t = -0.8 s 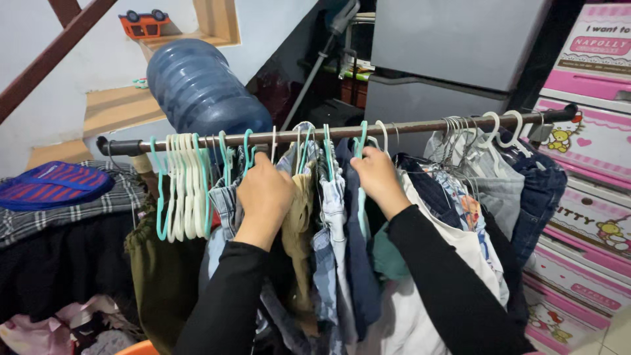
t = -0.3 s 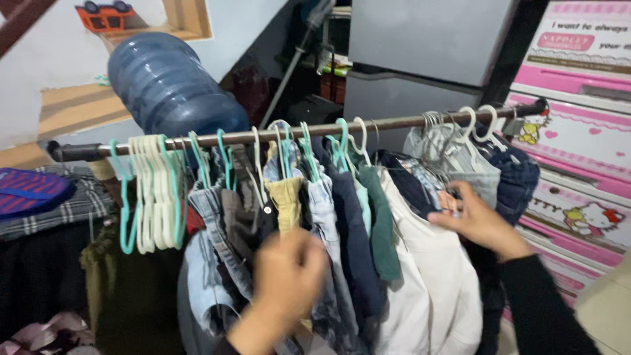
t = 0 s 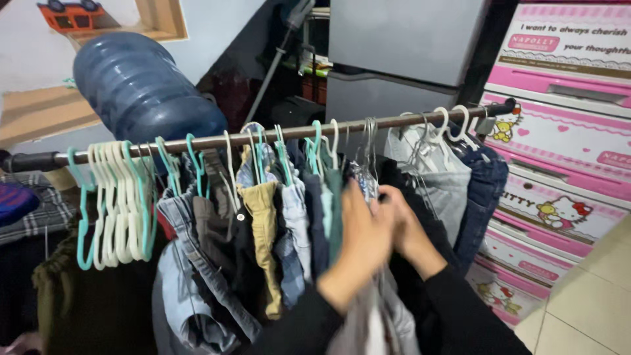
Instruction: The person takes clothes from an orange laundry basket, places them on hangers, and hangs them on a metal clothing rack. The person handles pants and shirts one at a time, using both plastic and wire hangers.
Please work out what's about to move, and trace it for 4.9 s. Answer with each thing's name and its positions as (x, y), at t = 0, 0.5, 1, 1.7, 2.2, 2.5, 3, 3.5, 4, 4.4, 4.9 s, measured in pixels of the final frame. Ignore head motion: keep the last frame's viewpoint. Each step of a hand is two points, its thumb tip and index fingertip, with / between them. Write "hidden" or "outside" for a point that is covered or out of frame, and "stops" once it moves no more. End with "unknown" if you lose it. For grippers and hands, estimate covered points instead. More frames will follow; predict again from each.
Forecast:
floral shirt on wire hanger: (369, 202) (386, 236) (396, 243) (399, 224) (407, 226) (403, 217) (376, 216) stops
white top on wire hanger: (363, 301) (362, 299) (367, 295) (354, 297) (368, 303) (366, 296) (366, 296) (366, 296) (366, 296) (342, 306) (355, 306)
light gray shirt on wire hanger: (396, 311) (435, 276) (437, 298) (444, 294) (447, 294) (426, 276) stops
olive green garment on wire hanger: (89, 301) (89, 301) (89, 301) (89, 301) (89, 301) (89, 301) (89, 301) (89, 301) (71, 328) (74, 322) (74, 322)
left hand: (387, 202)/(354, 176) (359, 170)/(355, 189) (369, 181)/(363, 191) (355, 175)/(345, 184) (380, 204)/(379, 186) (378, 233)/(380, 204) (187, 278)/(137, 262) (231, 317)/(235, 316) (80, 284)/outside (158, 271)/(129, 254) (272, 241)/(252, 202)
right hand: (389, 209)/(380, 193) (424, 179)/(435, 171) (378, 189)/(379, 180) (399, 171)/(394, 179) (406, 172)/(401, 180) (420, 173)/(418, 174) (435, 178)/(440, 177) (308, 322)/(316, 306) (374, 273)/(371, 261) (331, 281)/(330, 240) (352, 235)/(361, 202)

